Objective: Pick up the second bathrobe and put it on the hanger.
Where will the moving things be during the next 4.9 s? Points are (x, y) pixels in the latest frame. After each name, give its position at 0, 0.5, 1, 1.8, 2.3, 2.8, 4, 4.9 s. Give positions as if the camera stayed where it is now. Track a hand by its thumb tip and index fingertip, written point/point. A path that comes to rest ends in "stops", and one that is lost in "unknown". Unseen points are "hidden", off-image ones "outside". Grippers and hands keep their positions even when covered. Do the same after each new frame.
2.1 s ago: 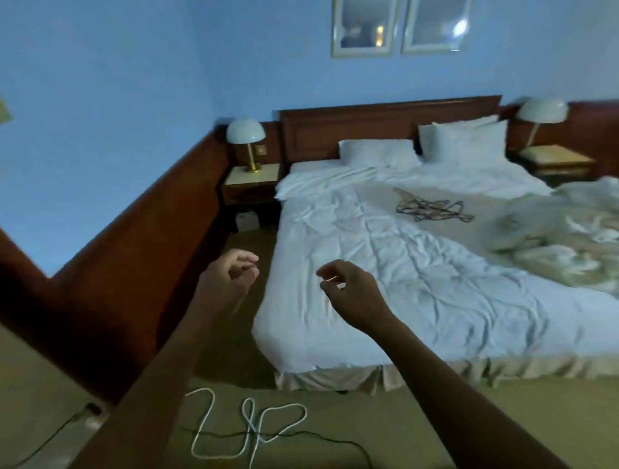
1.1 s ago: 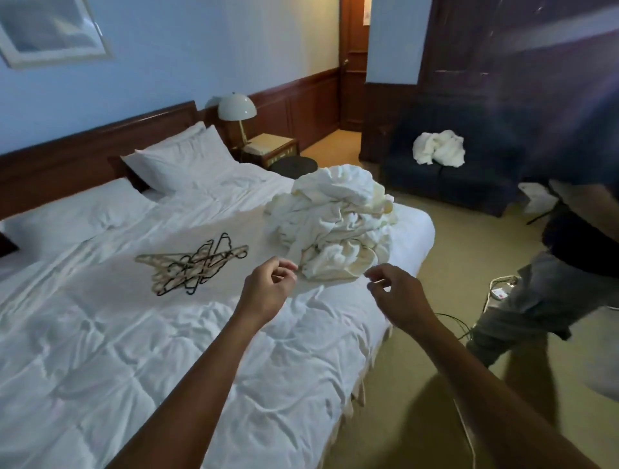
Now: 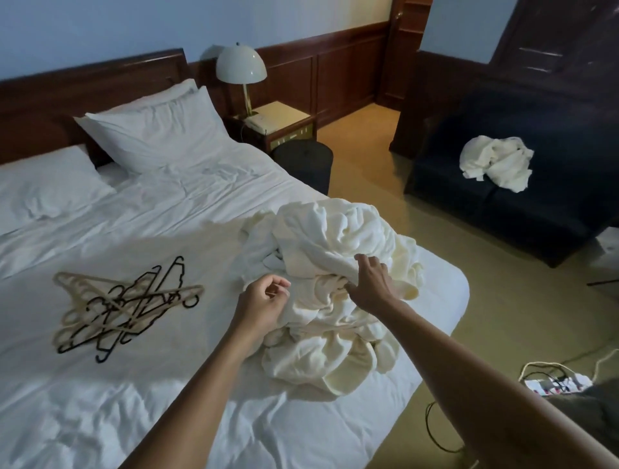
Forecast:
white bathrobe with pocket logo: (329, 237) (312, 235) (313, 234) (23, 384) outside outside (11, 342) (68, 385)
left hand: (284, 290)/(289, 290) (288, 253)/(287, 259) (305, 215)/(305, 203) outside outside outside outside outside
right hand: (349, 285)/(358, 259) (344, 220)/(339, 226) (361, 238)/(360, 192) (82, 271)/(52, 281) (48, 453)/(3, 417) outside outside (51, 238)/(73, 246)

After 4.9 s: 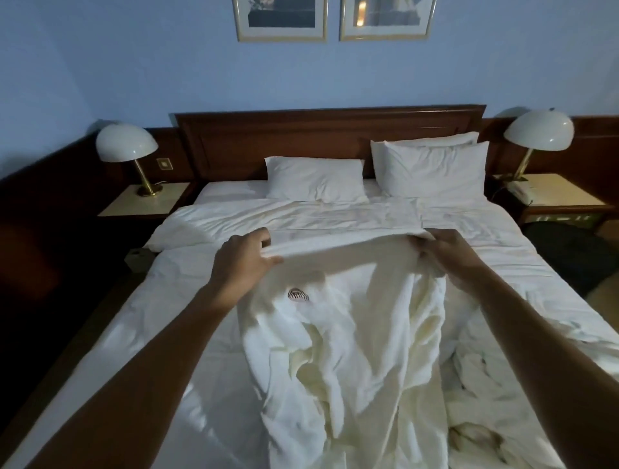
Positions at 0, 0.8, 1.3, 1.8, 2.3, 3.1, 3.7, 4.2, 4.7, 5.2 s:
white bathrobe with pocket logo: (348, 343) (344, 359) (345, 329) (280, 249) (364, 270) (369, 322) (368, 337) (361, 335) (345, 360) (328, 393)
left hand: (284, 261)/(265, 254) (250, 259)/(246, 265) (326, 209)/(323, 199) outside (269, 146)/(263, 111) (295, 266)/(295, 256) (353, 222)/(345, 224) (341, 195)/(317, 224) (313, 269)/(300, 279) (286, 339)/(283, 354)
right hand: (411, 241)/(415, 252) (392, 255)/(401, 282) (357, 149)/(352, 157) (317, 170)/(315, 149) (457, 84)/(432, 75) (437, 204)/(415, 201) (370, 263)/(375, 246) (375, 254)/(380, 249) (358, 274)/(374, 285) (347, 359)/(354, 359)

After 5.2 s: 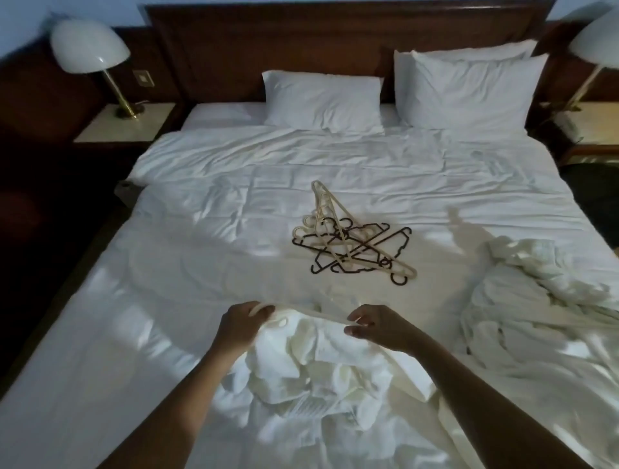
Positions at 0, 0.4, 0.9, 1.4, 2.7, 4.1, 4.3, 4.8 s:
white bathrobe with pocket logo: (319, 367) (317, 351) (319, 343) (317, 351) (321, 390) (331, 383) (333, 387) (336, 399)
beige plastic hanger: (331, 230) (331, 230) (323, 236) (332, 243) (397, 339) (359, 353) (341, 355) (336, 345)
left hand: (273, 307)/(269, 322) (273, 301)/(272, 314) (268, 306)/(273, 309) (264, 307)/(271, 308) (287, 318)/(285, 299) (324, 256)/(329, 263) (327, 270)/(332, 268) (324, 311)/(334, 281)
right hand: (344, 332)/(352, 328) (349, 281)/(351, 280) (341, 267)/(347, 262) (357, 294)/(352, 282) (373, 286)/(380, 287) (330, 303)/(338, 307) (324, 305)/(345, 299) (330, 296)/(344, 281)

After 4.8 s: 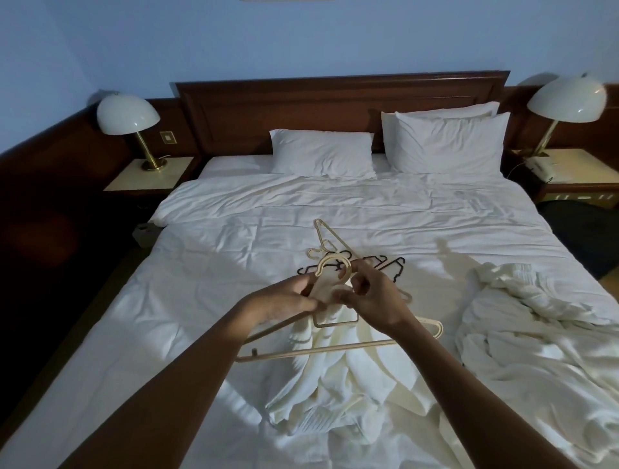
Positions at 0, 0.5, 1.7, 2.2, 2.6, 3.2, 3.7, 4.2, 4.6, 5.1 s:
white bathrobe with pocket logo: (339, 377) (336, 373) (336, 347) (338, 365) (337, 356) (339, 343) (334, 352) (329, 304) (377, 232) (366, 242)
beige plastic hanger: (337, 324) (333, 315) (379, 282) (351, 290) (339, 290) (325, 245) (333, 265) (332, 221) (383, 47) (377, 49)
left hand: (327, 306)/(334, 284) (333, 302)/(328, 286) (273, 257)/(271, 257) (325, 288)/(312, 273) (314, 272)/(297, 272) (295, 241)/(276, 251) (309, 258)/(290, 261) (381, 310)/(357, 292) (325, 122)/(305, 141) (260, 81)/(213, 24)
right hand: (332, 292)/(342, 281) (334, 283)/(339, 275) (379, 253)/(386, 245) (350, 260)/(359, 251) (370, 284)/(379, 288) (403, 231)/(409, 231) (367, 268)/(372, 237) (357, 226)/(370, 232) (421, 42)/(442, 54) (421, 27)/(458, 53)

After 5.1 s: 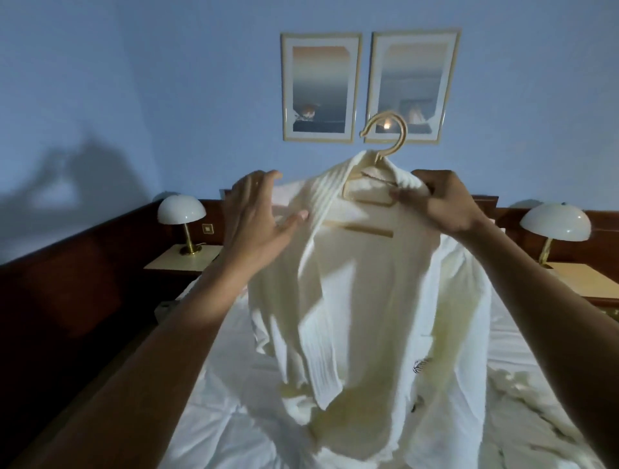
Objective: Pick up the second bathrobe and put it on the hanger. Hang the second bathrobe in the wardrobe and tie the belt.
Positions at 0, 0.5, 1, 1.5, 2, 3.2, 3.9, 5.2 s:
white bathrobe with pocket logo: (363, 314) (299, 378) outside hidden hidden hidden hidden hidden
beige plastic hanger: (368, 201) (270, 262) outside hidden hidden hidden hidden hidden
left hand: (302, 213)/(281, 185) (199, 268)/(170, 277) outside unknown
right hand: (392, 192)/(414, 205) (333, 271)/(355, 276) outside/(16, 304) unknown

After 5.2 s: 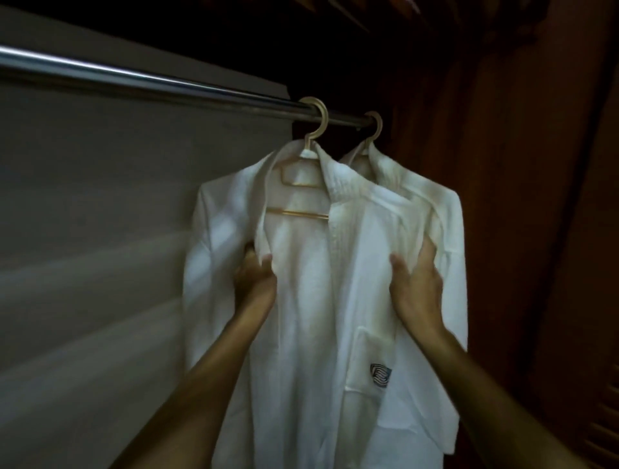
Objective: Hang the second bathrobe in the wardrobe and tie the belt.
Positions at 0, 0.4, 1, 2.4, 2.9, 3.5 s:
white bathrobe with pocket logo: (319, 319) (330, 316) (332, 302) (321, 300) (319, 312) (308, 310)
left hand: (269, 251)/(253, 243) (293, 268)/(284, 259) (252, 179)/(257, 187) (314, 207)/(302, 194) (348, 228)/(339, 215) (315, 327)/(306, 333)
right hand: (393, 253)/(422, 231) (403, 242)/(426, 231) (330, 171)/(338, 160) (351, 170)/(348, 177) (369, 202)/(374, 193) (383, 225)/(407, 194)

